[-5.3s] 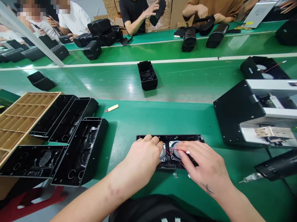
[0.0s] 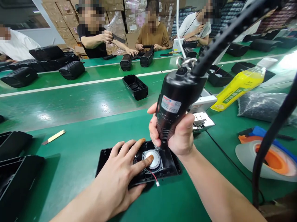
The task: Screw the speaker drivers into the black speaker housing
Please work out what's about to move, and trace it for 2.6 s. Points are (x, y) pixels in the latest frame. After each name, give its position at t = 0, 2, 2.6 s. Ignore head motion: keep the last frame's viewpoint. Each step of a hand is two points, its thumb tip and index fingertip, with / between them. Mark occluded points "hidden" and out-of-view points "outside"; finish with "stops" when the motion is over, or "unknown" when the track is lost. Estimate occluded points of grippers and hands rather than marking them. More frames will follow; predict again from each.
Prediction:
black electric screwdriver: (173, 108) (142, 121) (127, 120)
left hand: (144, 179)/(154, 159) (134, 194)/(150, 168) (134, 198)/(150, 167)

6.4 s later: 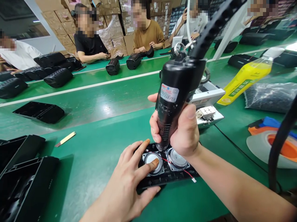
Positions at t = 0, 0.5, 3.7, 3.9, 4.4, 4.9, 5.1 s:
black electric screwdriver: (173, 100) (173, 99) hidden (119, 124) (125, 118) (122, 121) (120, 123)
left hand: (154, 182)/(159, 164) (154, 182)/(159, 163) (147, 200)/(148, 172) (146, 197)/(149, 171) stops
right hand: (197, 100)/(149, 99) (191, 106)/(148, 100) unknown

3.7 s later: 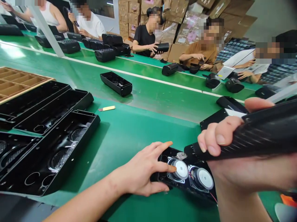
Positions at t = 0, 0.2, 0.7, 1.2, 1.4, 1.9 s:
black electric screwdriver: hidden (235, 129) (223, 124) (216, 125) (214, 125) (226, 124)

